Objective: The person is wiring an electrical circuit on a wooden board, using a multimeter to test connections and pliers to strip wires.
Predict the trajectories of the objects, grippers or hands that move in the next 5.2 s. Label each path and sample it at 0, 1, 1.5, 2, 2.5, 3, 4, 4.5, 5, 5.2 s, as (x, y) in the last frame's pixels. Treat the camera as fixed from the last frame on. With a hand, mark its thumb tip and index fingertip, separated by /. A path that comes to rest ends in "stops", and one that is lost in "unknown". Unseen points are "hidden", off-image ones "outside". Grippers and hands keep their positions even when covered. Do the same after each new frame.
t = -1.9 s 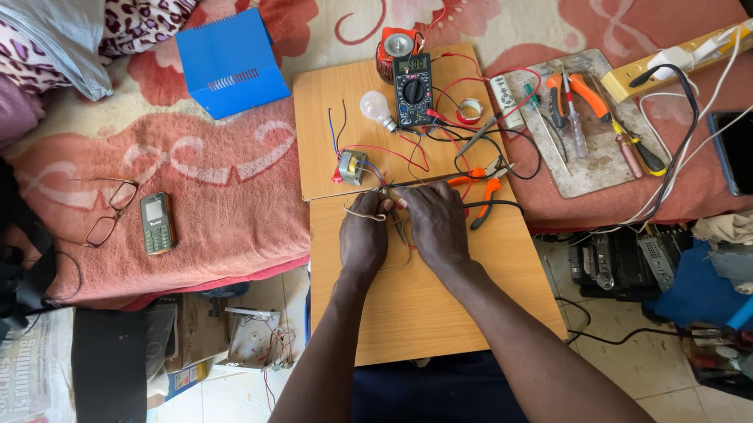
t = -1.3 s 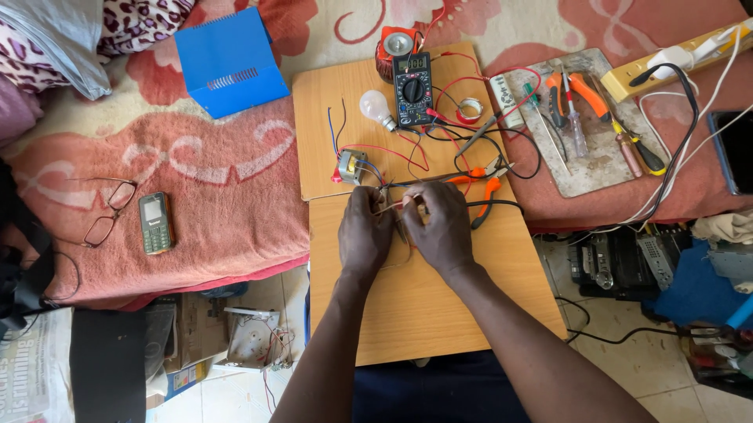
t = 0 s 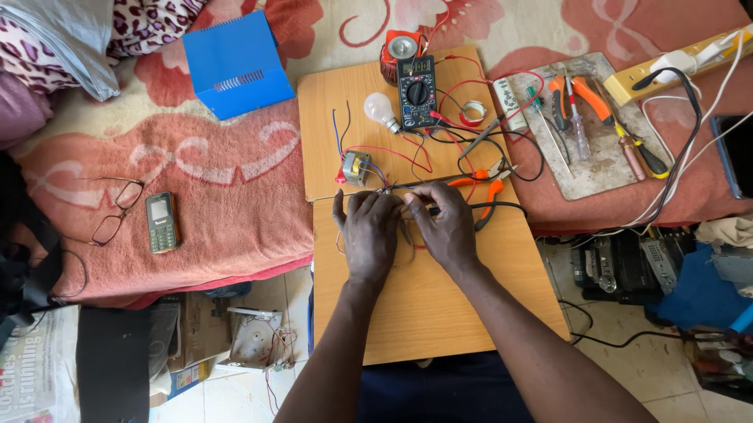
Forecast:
left hand: (406, 207)/(400, 207) (391, 204)/(393, 203) (397, 207)/(399, 205) (393, 205)/(395, 204) (397, 207)/(396, 207) (403, 210)/(404, 210) stops
right hand: (408, 194)/(411, 194) (426, 196)/(412, 182) (406, 203)/(398, 186) (414, 195)/(408, 184) (405, 204)/(403, 192) (415, 190)/(412, 184) stops

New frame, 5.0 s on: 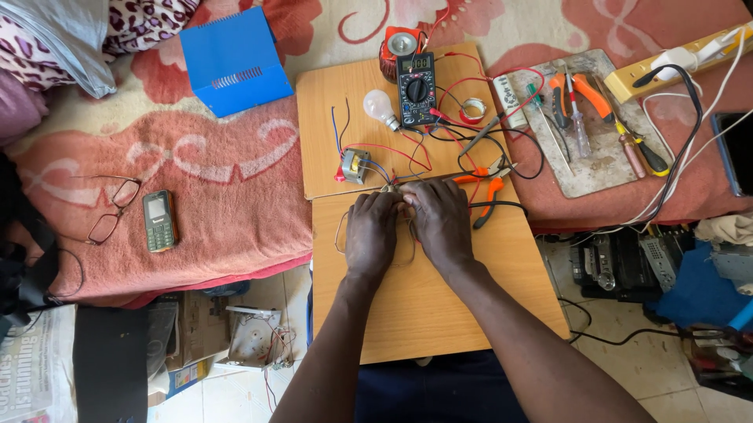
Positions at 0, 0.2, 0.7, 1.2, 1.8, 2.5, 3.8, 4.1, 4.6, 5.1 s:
orange and grey cutting pliers: (574, 94) (574, 94) (574, 94) (574, 94) (574, 94) (567, 85) (505, 129) (464, 185) (453, 187) (422, 198)
thin pale wire: (402, 207) (403, 207) (336, 234) (335, 234) (336, 232) (336, 230) (334, 231) (336, 233) (335, 234) (386, 262)
left hand: (403, 206)/(402, 205) (405, 206)/(405, 207) (394, 199)/(393, 197) (396, 198)/(393, 196) (390, 203)/(389, 199) (391, 204)/(391, 203) (393, 206)/(390, 196) (391, 198)/(390, 191) (389, 199)/(387, 190) (377, 192)/(383, 187)
right hand: (407, 194)/(403, 186) (410, 192)/(406, 184) (433, 181)/(431, 172) (434, 180)/(433, 175) (544, 107)/(546, 101) (558, 116)/(555, 113) (496, 126)/(500, 135) (439, 190)/(429, 178) (437, 207)/(432, 188) (430, 213)/(430, 197)

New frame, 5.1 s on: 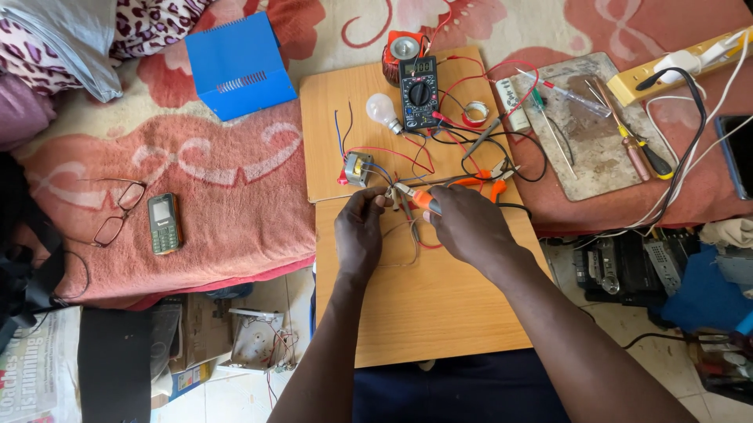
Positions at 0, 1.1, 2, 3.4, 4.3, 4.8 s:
orange and grey cutting pliers: (425, 201) (418, 201) (415, 203) (453, 171) (443, 190) (419, 227)
left hand: (379, 195)/(385, 190) (382, 196)/(386, 191) (386, 197)/(388, 193) (388, 196)/(388, 195) (395, 208)/(387, 192) (387, 199)/(380, 181)
right hand: (433, 216)/(433, 200) (426, 213)/(429, 201) (435, 217)/(427, 188) (442, 187)/(452, 173) (432, 211)/(438, 193) (418, 243)/(430, 214)

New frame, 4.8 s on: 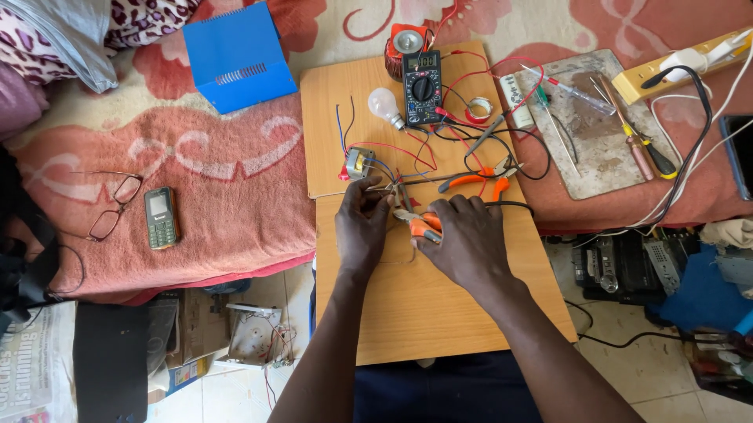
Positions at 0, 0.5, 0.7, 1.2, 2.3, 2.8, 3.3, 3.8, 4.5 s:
orange and grey cutting pliers: (421, 224) (471, 236) (471, 236) (471, 236) (471, 236) (471, 236) (417, 220) stops
small transformer with leads: (359, 162) (359, 162) (359, 162) (359, 162) (359, 162) (359, 162) (359, 162) (360, 160) (364, 139)
thin pale wire: (389, 261) (391, 258) (391, 259) (391, 258) (389, 259) (388, 257) (388, 256) (377, 244) (377, 244)
left hand: (390, 196)/(382, 177) (393, 198)/(387, 175) (391, 198)/(385, 175) (396, 191)/(391, 191) (395, 189)/(392, 190) (393, 187)/(390, 187) (382, 188)/(379, 187) (357, 174)/(339, 166) (362, 156)/(352, 128)
right hand: (420, 241)/(432, 211) (395, 195)/(391, 185) (389, 194)/(388, 188) (389, 176)/(402, 178) (412, 192)/(413, 180) (409, 182)/(417, 176) (421, 234)/(423, 205) (416, 238)/(418, 208) (414, 229)/(420, 204)

